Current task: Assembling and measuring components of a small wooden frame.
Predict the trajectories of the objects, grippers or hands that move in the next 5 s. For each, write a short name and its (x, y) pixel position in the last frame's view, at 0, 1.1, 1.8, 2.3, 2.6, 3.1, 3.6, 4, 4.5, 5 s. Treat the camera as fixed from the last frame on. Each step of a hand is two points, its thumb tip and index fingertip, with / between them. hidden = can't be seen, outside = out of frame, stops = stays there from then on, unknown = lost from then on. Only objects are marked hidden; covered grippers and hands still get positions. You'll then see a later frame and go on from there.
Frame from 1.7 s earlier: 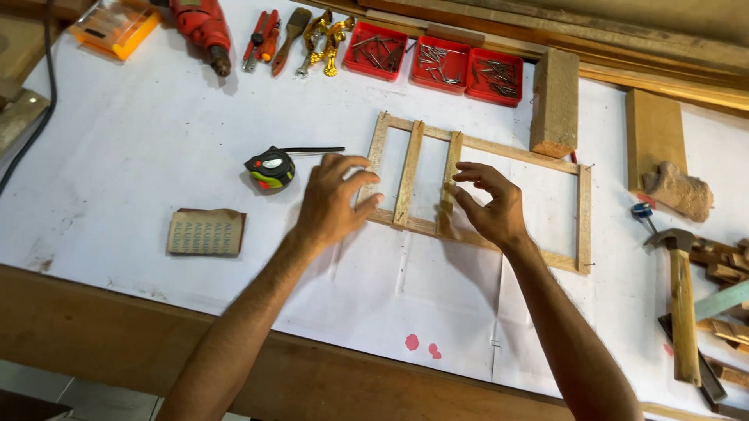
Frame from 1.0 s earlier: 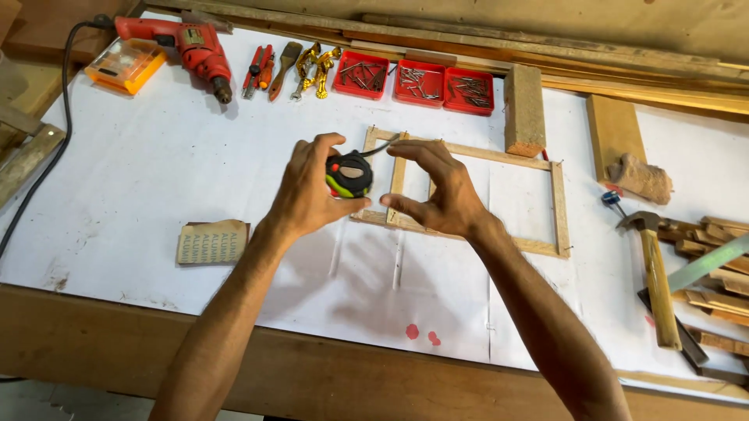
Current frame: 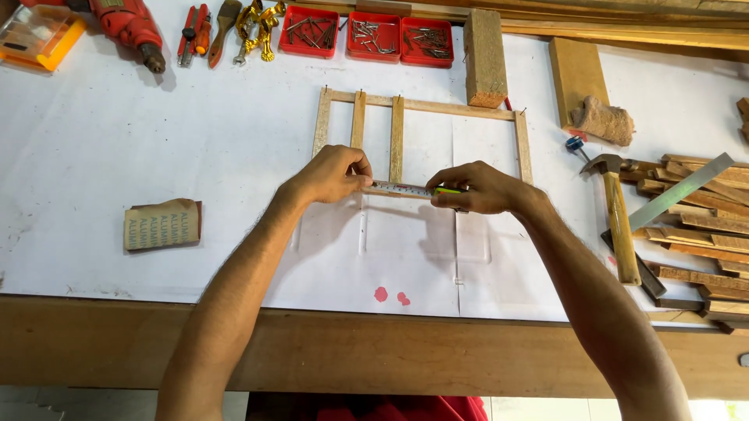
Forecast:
black and green tape measure: (449, 192) (449, 192) (441, 198) (368, 205) (263, 193) (226, 192) (233, 186) stops
claw hammer with wooden handle: (617, 213) (617, 213) (617, 213) (617, 213) (617, 213) (617, 213) (617, 213) (617, 213) (617, 213) (632, 203)
small blue-handled screwdriver: (578, 149) (578, 149) (578, 149) (578, 149) (578, 149) (578, 149) (578, 149) (578, 149) (578, 149) (598, 149)
left hand: (370, 183)/(364, 181) (370, 181)/(366, 184) (366, 178)/(364, 179) (354, 229)/(352, 193) (261, 228)/(242, 181) (222, 216)/(206, 176) (256, 216)/(235, 153) (356, 190)/(352, 129) (510, 184)/(519, 150) (580, 170)/(588, 152)
right hand: (433, 204)/(430, 193) (427, 179)/(428, 192) (426, 194)/(429, 194) (350, 228)/(365, 185) (247, 218)/(263, 178) (209, 211)/(221, 175) (235, 200)/(243, 155) (342, 173)/(356, 135) (526, 188)/(535, 160) (604, 203)/(641, 183)

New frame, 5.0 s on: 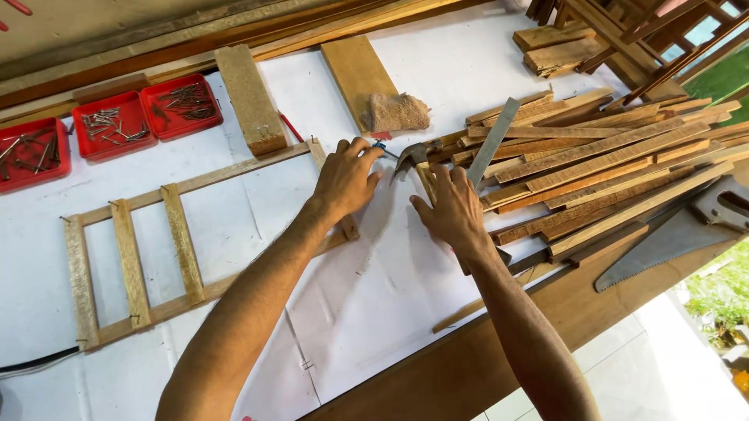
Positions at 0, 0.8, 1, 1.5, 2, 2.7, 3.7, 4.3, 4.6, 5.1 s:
claw hammer with wooden handle: (434, 189) (436, 191) (431, 193) (317, 269) (255, 287) (234, 294) (242, 286) (239, 288) (230, 282) (254, 289)
small blue-handled screwdriver: (382, 150) (337, 146) (254, 167) (136, 265) (165, 292) (177, 295) (168, 293) (178, 291) (173, 292) (168, 294)
left hand: (379, 176)/(378, 154) (337, 158)/(335, 142) (263, 181)/(250, 165) (136, 289)/(125, 271) (166, 313)/(156, 291) (175, 315)/(165, 300) (167, 309)/(166, 308) (176, 310)/(169, 306) (174, 306)/(168, 306) (170, 309)/(168, 306)
right hand: (411, 201)/(434, 165) (421, 195)/(435, 175) (413, 187)/(424, 181) (262, 281)/(268, 274) (192, 317)/(207, 301) (165, 325)/(183, 305) (179, 314)/(197, 292) (178, 311)/(192, 287) (160, 307)/(172, 284) (182, 302)/(199, 296)

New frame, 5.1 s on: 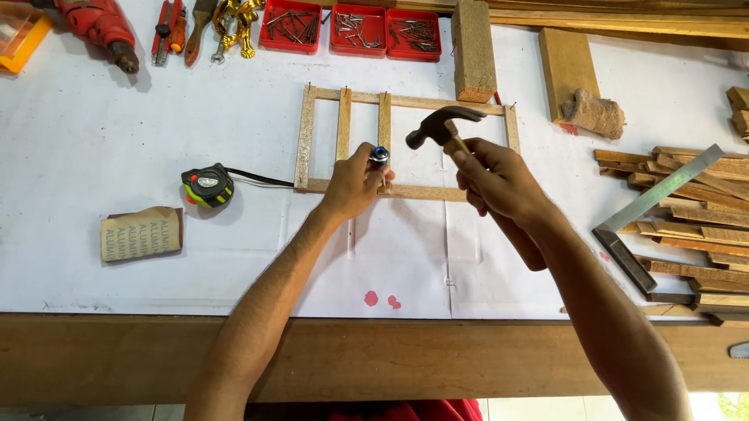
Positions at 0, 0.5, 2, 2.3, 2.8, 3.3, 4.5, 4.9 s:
claw hammer with wooden handle: (480, 178) (568, 202) (585, 203) stops
small blue-handled screwdriver: (379, 157) (482, 130) hidden (551, 169) stops
small metal nail: hidden hidden hidden hidden hidden hidden (432, 34) (463, 1)
left hand: (386, 167)/(384, 164) (486, 142)/(484, 117) (500, 161)/(495, 134) (414, 149)/(404, 129) (393, 80)/(381, 69) (406, 63)/(399, 54) (425, 22)/outside (458, 1)/outside
right hand: (457, 152)/(448, 160) (582, 180)/(566, 168) (536, 172)/(554, 152) (472, 190)/(483, 170) (477, 131)/(487, 110) (472, 73)/(474, 67) (436, 36)/(439, 39) outside/(467, 18)

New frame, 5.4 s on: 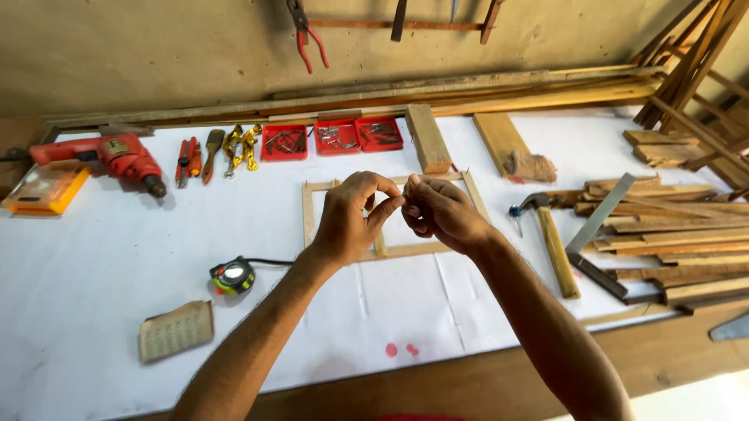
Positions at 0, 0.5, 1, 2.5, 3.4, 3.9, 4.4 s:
claw hammer with wooden handle: (552, 242) (552, 242) (552, 242) (562, 236) (423, 247) (440, 246) (436, 246)
small metal nail: (404, 196) (349, 244) (424, 218) (475, 203) (342, 245) (375, 254) (374, 252)
left hand: (404, 200)/(393, 197) (345, 251)/(338, 246) (418, 222)/(416, 219) (474, 204)/(475, 203) (341, 247)/(340, 245) (375, 255)/(373, 251) (376, 252)/(373, 251)
right hand: (417, 175)/(416, 204) (363, 220)/(366, 245) (430, 208)/(430, 229) (556, 235)/(572, 230) (402, 235)/(401, 246) (420, 233)/(425, 247) (419, 235)/(423, 245)

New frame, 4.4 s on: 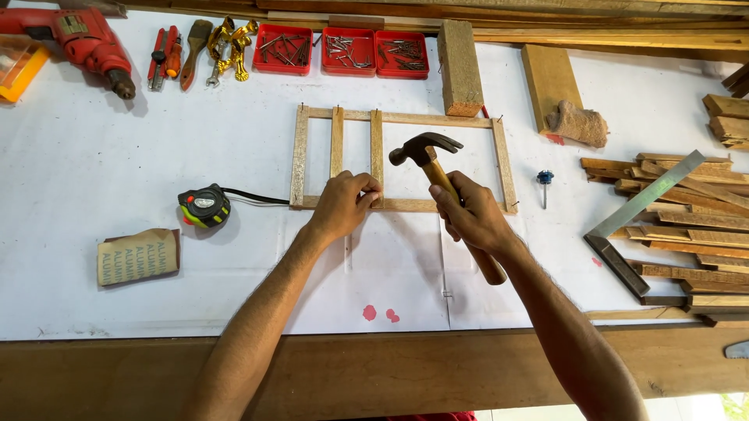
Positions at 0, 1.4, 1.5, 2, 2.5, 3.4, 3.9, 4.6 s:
claw hammer with wooden handle: (453, 201) (427, 204) (423, 212) (429, 194) (437, 193) (425, 217) (470, 221) (586, 209)
left hand: (381, 197)/(379, 196) (375, 196)/(365, 184) (374, 197)/(364, 184) (375, 195)/(364, 183) (376, 194)/(365, 183) (375, 196)/(366, 181) (382, 193)/(372, 185) (522, 185)/(517, 166)
right hand: (435, 188)/(437, 200) (415, 213)/(413, 178) (414, 216)/(411, 187) (421, 201)/(419, 176) (431, 200)/(429, 176) (414, 209)/(412, 197) (465, 222)/(466, 205) (585, 196)/(595, 189)

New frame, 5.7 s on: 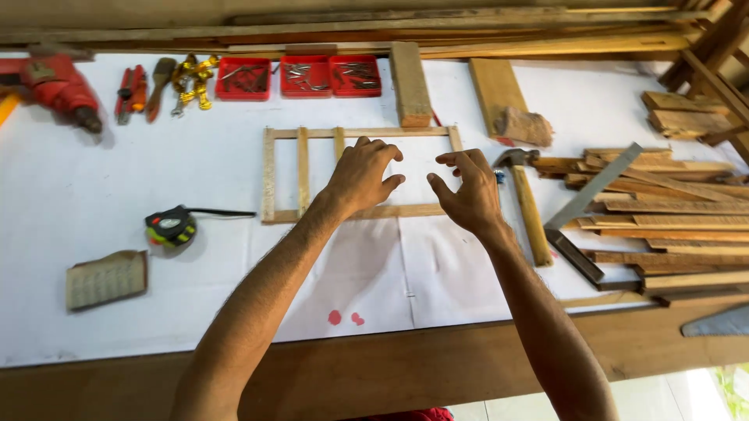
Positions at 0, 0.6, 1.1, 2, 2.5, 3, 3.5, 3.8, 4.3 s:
piece of sandpaper: (107, 280) (107, 280) (138, 293) (136, 217) (149, 216) (146, 213) (276, 171) (340, 186) (343, 192)
left hand: (402, 181)/(396, 159) (170, 249)/(153, 232) (141, 320)/(88, 287) (17, 209)/(86, 216) (30, 206)/(74, 210) (59, 230)/(82, 220) (252, 167)/(246, 165) (339, 203)/(333, 172) (341, 211)/(337, 192)
right hand: (431, 178)/(441, 160) (198, 269)/(202, 251) (127, 298)/(118, 272) (144, 179)/(126, 197) (175, 191)/(173, 198) (180, 236)/(173, 223) (288, 182)/(257, 161) (360, 189)/(335, 175) (362, 205)/(340, 191)

